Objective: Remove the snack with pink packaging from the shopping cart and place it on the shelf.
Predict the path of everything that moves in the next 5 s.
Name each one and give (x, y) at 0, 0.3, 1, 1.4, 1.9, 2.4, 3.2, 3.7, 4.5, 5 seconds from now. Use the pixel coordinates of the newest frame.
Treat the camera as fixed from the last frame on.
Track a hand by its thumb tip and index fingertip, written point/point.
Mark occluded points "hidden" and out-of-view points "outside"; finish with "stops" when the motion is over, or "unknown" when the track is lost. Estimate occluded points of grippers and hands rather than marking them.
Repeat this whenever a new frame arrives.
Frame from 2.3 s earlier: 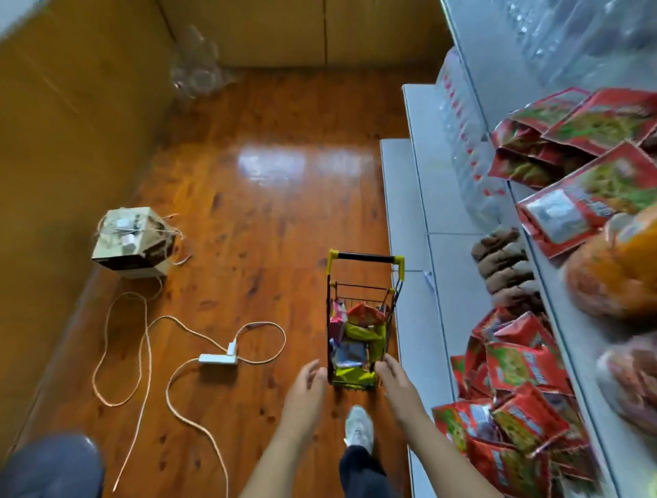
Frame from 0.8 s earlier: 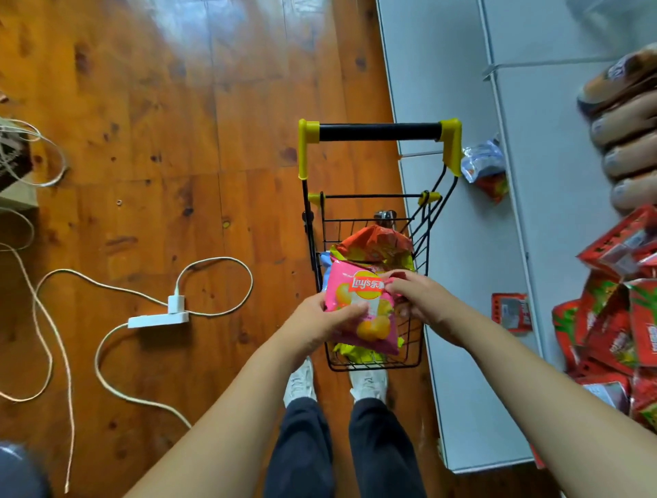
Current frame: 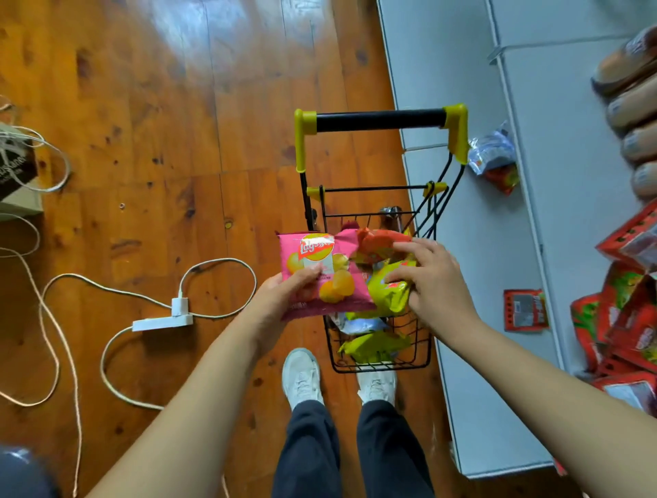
pink Lay's chip bag: (322, 273) (358, 303) (367, 276) (377, 278) (584, 393) hidden hidden hidden hidden hidden
yellow chip bag: (390, 286) (412, 313) (354, 322) (337, 255) hidden hidden hidden hidden hidden hidden
left hand: (324, 270)/(331, 269) (360, 302)/(361, 299) (370, 292)/(360, 265) (378, 275)/(359, 255) unknown
right hand: (411, 289)/(388, 281) (381, 288)/(370, 264) (413, 249)/(379, 267) (383, 269)/(381, 266) unknown

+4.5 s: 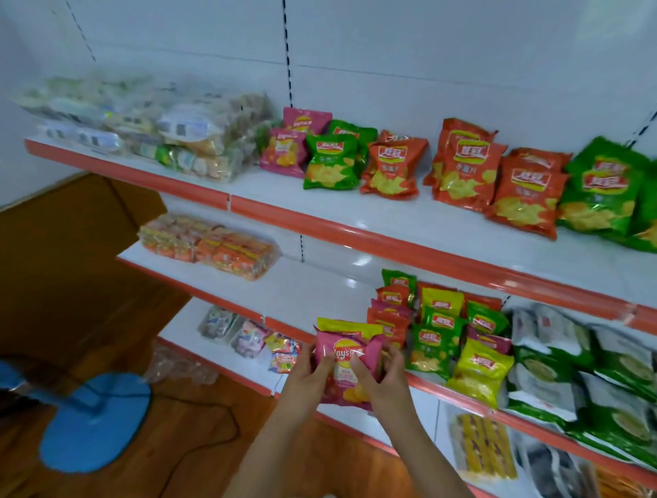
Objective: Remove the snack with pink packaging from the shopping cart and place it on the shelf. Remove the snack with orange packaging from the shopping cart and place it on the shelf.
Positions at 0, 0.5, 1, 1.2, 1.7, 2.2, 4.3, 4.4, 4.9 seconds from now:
pink Lay's chip bag: (347, 368) (336, 314) (353, 278) (358, 283) (360, 289) (340, 277) hidden hidden hidden
yellow chip bag: (349, 329) (328, 279) (342, 261) (350, 267) (354, 268) (354, 268) hidden hidden hidden
left hand: (329, 348)/(326, 341) (330, 307)/(331, 306) (350, 276)/(348, 271) (356, 292)/(355, 284) (353, 299)/(353, 282) (339, 297)/(336, 272) unknown
right hand: (348, 357)/(375, 337) (336, 307)/(344, 308) (353, 280)/(365, 271) (351, 289)/(377, 276) (353, 296)/(354, 294) (370, 291)/(396, 283) unknown

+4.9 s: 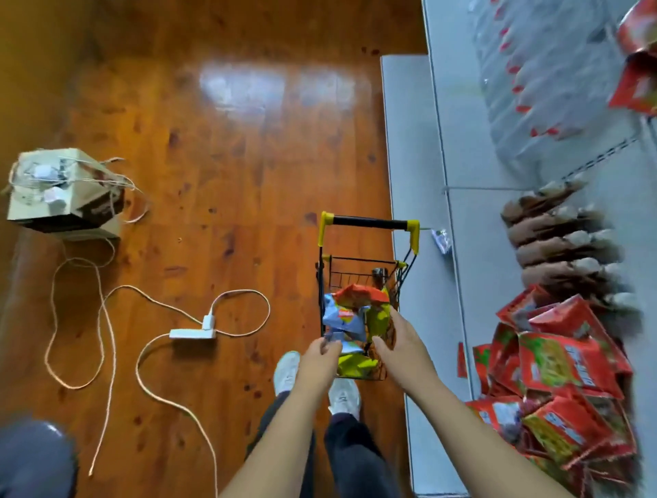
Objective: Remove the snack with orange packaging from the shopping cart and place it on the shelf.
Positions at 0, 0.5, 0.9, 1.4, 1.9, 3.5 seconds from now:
orange chip bag: (360, 296) (353, 297) (358, 291) (370, 314) (369, 306) (362, 307)
blue Lay's chip bag: (342, 316) (342, 315) (338, 303) (343, 309) (344, 305) (356, 273)
left hand: (336, 340)/(334, 338) (344, 306)/(334, 315) (336, 299)/(339, 314) (350, 314)/(349, 322) (356, 323)/(343, 301) (364, 316)/(370, 301)
right hand: (375, 333)/(389, 304) (365, 307)/(369, 287) (371, 299)/(369, 291) (383, 313)/(385, 320) (371, 308)/(367, 314) (366, 295)/(368, 302)

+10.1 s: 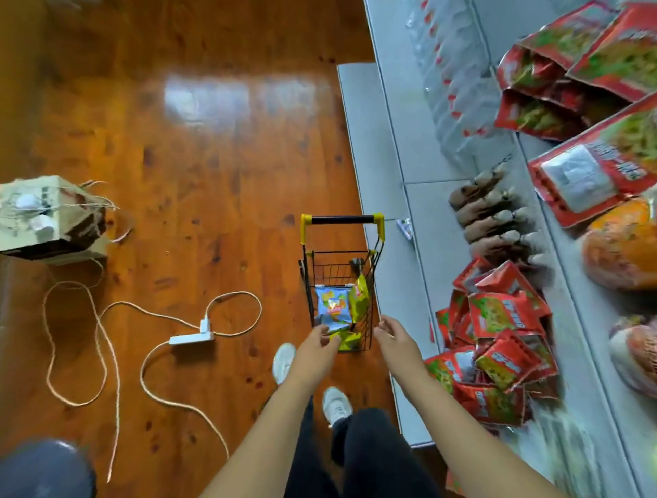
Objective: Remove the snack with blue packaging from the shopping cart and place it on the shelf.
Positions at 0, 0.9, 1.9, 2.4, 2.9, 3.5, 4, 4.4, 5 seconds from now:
blue Lay's chip bag: (335, 321) (337, 323) (342, 302) (346, 293) (350, 287) (355, 276) (367, 258) (424, 193) (581, 272)
blue Lay's chip bag: (334, 301) (334, 301) (334, 301) (334, 301) (330, 301) (324, 277) (312, 225) (373, 126) (611, 137)
left hand: (338, 331)/(330, 322) (323, 315)/(324, 321) (340, 306)/(336, 304) (335, 285)/(333, 288) (329, 306)/(328, 312) (318, 271)/(317, 273) (365, 195)/(365, 194) (420, 109)/(397, 168) (602, 249)/(566, 221)
right hand: (377, 326)/(380, 313) (347, 324)/(343, 316) (345, 306)/(362, 298) (342, 288)/(348, 287) (352, 284)/(359, 281) (362, 269)/(359, 266) (371, 230)/(393, 236) (451, 145)/(456, 158) outside

